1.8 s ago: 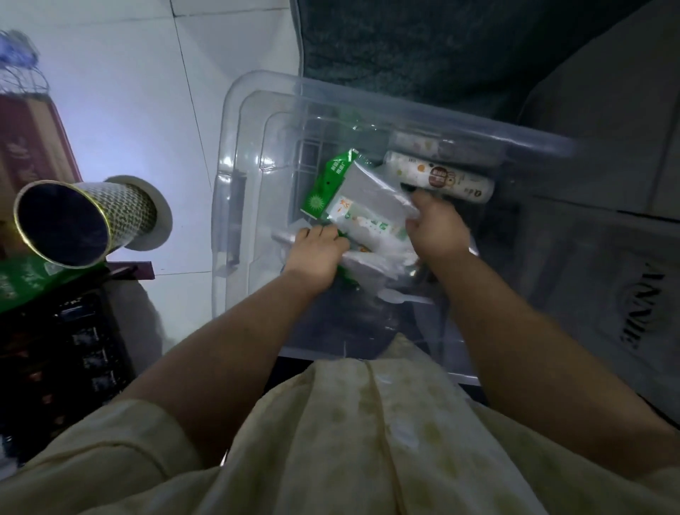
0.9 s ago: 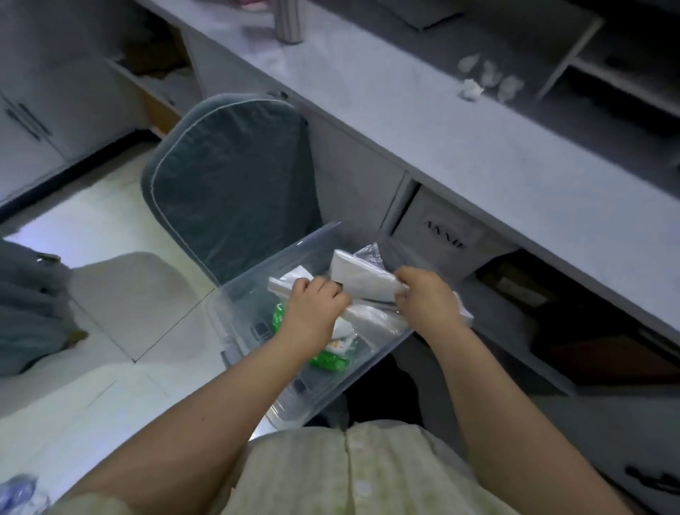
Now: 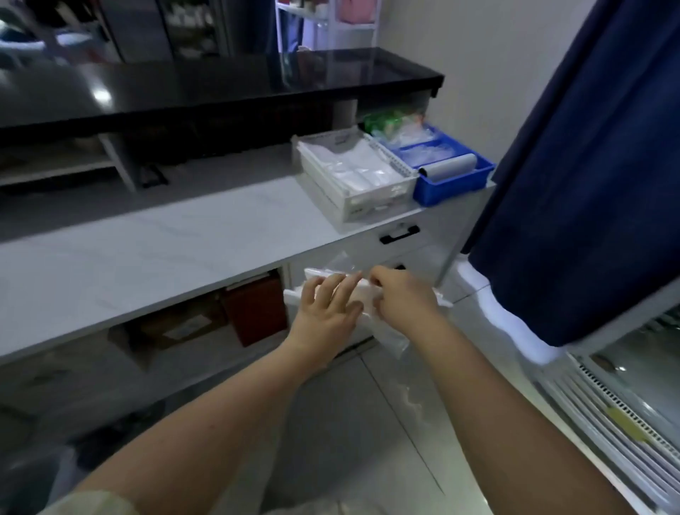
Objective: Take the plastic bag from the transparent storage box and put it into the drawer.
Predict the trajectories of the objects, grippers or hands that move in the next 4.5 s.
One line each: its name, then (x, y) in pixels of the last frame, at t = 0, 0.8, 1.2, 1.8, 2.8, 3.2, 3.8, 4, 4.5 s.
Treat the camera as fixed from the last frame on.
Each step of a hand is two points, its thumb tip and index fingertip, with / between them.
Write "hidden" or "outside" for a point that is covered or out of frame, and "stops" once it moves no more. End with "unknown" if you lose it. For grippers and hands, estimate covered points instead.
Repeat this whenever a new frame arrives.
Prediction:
bundle of folded clear plastic bags: (364, 297) (444, 155) (428, 130) (413, 114) (407, 106) (420, 110) (436, 146) (432, 146) (431, 149)
crumpled clear plastic bags: (425, 155) (425, 155) (425, 155) (416, 158) (422, 152) (465, 106) (476, 103) (471, 103) (469, 95)
left hand: (348, 307)/(350, 309) (424, 160)/(438, 147) (418, 132)/(422, 122) (403, 116)/(404, 110) (400, 112)/(398, 103) (418, 113)/(415, 108) (433, 148)/(432, 142) (428, 147)/(426, 143) (422, 154)/(419, 139)
right hand: (380, 295)/(375, 288) (454, 163)/(453, 157) (439, 131)/(435, 127) (433, 143)/(424, 139) (432, 150)/(424, 143) (469, 108)/(468, 104) (480, 112)/(478, 103) (475, 112)/(474, 106) (469, 110)/(468, 102)

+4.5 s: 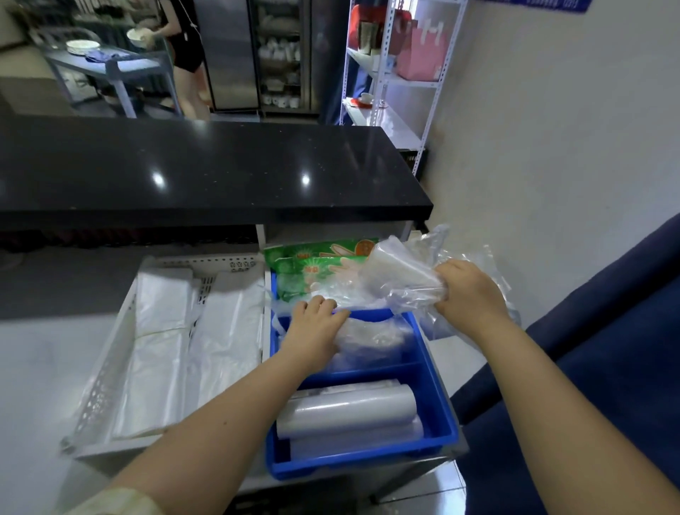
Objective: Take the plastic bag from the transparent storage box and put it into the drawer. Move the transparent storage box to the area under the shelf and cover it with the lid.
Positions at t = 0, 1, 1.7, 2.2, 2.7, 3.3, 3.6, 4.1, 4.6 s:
crumpled clear plastic bags: (427, 281) (343, 339) stops
left hand: (337, 343)/(345, 312) (332, 345)/(326, 323) (320, 332)/(313, 313) (180, 371)/(177, 348) outside unknown
right hand: (436, 298)/(436, 285) (346, 352)/(329, 342) (344, 331)/(340, 309) (223, 360)/(213, 344) outside unknown

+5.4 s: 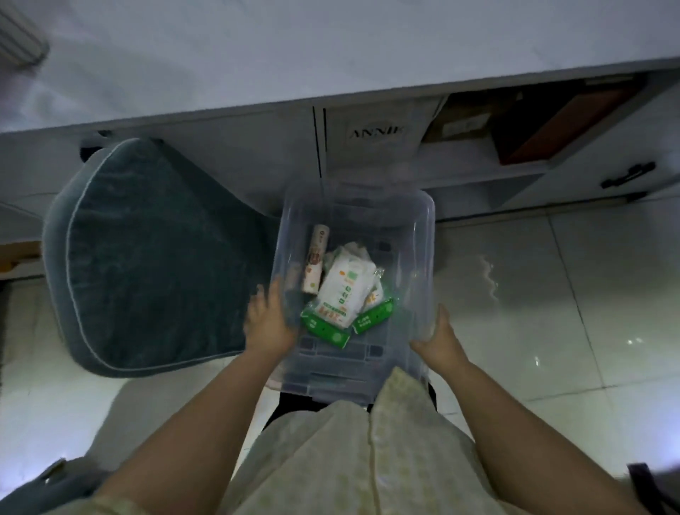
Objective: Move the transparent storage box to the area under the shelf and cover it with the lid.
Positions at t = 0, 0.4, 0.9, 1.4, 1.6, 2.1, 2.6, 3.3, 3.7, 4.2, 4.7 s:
transparent storage box: (354, 292) (350, 288) (426, 285) outside outside hidden hidden outside outside outside outside
left hand: (300, 323)/(273, 277) (278, 341)/(280, 319) (347, 317)/(362, 302) outside unknown
right hand: (407, 340)/(436, 306) (409, 374)/(414, 354) (523, 383)/(539, 359) unknown

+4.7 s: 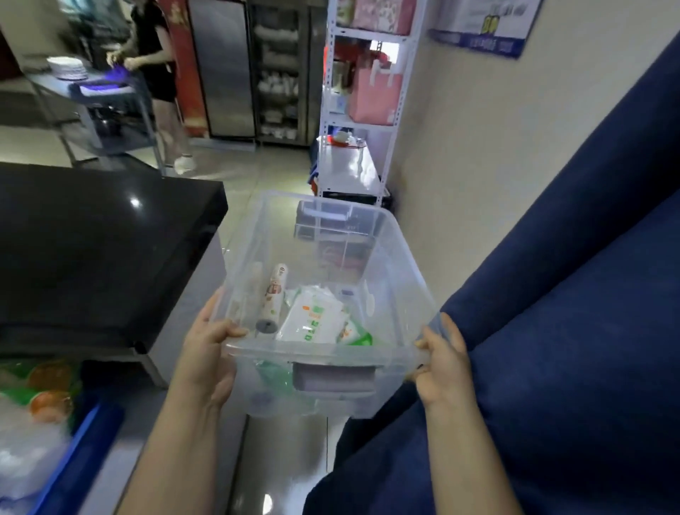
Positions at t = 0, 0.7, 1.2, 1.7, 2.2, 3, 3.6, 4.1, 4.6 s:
transparent storage box: (324, 303) (328, 175) (294, 143) (254, 149) (244, 123) (259, 123) (282, 140) (297, 146) (307, 158)
left hand: (243, 337)/(247, 284) (287, 180)/(282, 160) (270, 149)/(263, 134) (230, 147)/(222, 142) (222, 122)/(217, 114) (234, 113)/(238, 107) (262, 122)/(272, 126) (282, 127)/(292, 133) (294, 140)/(304, 144)
right hand: (420, 336)/(435, 308) (377, 185)/(383, 173) (334, 145)/(334, 133) (284, 145)/(281, 140) (271, 128)/(271, 120) (269, 129)/(275, 126) (271, 137)/(282, 141) (286, 142)/(298, 146) (291, 154)/(298, 154)

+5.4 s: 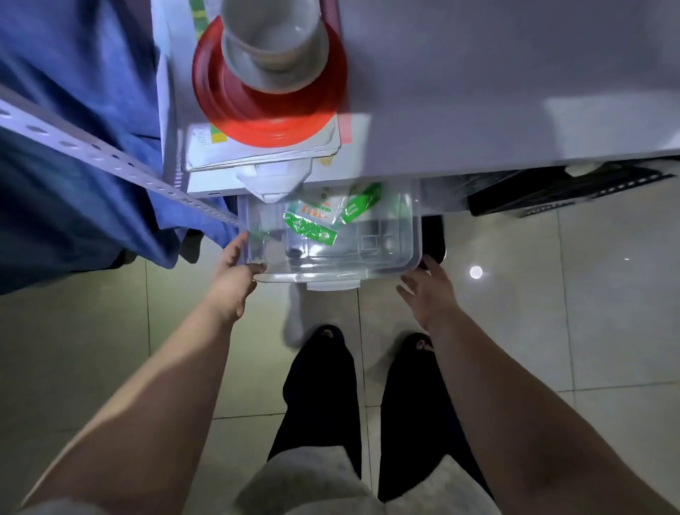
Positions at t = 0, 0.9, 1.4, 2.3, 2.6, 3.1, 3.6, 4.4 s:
transparent box lid: (446, 193) (474, 169) (448, 210) (420, 219) (417, 247) (458, 262) (413, 262) (334, 231)
left hand: (262, 269)/(251, 231) (509, 174)/(482, 168) (475, 259)/(489, 224) (481, 255)/(473, 205) (442, 301)/(432, 243) (428, 324)/(419, 280) (334, 325)/(325, 285) (244, 270)/(255, 271)
right hand: (405, 274)/(415, 254) (500, 249)/(499, 243) (458, 256)/(450, 254) (443, 260)/(447, 259) (468, 290)/(466, 277) (528, 340)/(537, 312) (485, 345)/(506, 317) (405, 270)/(406, 262)

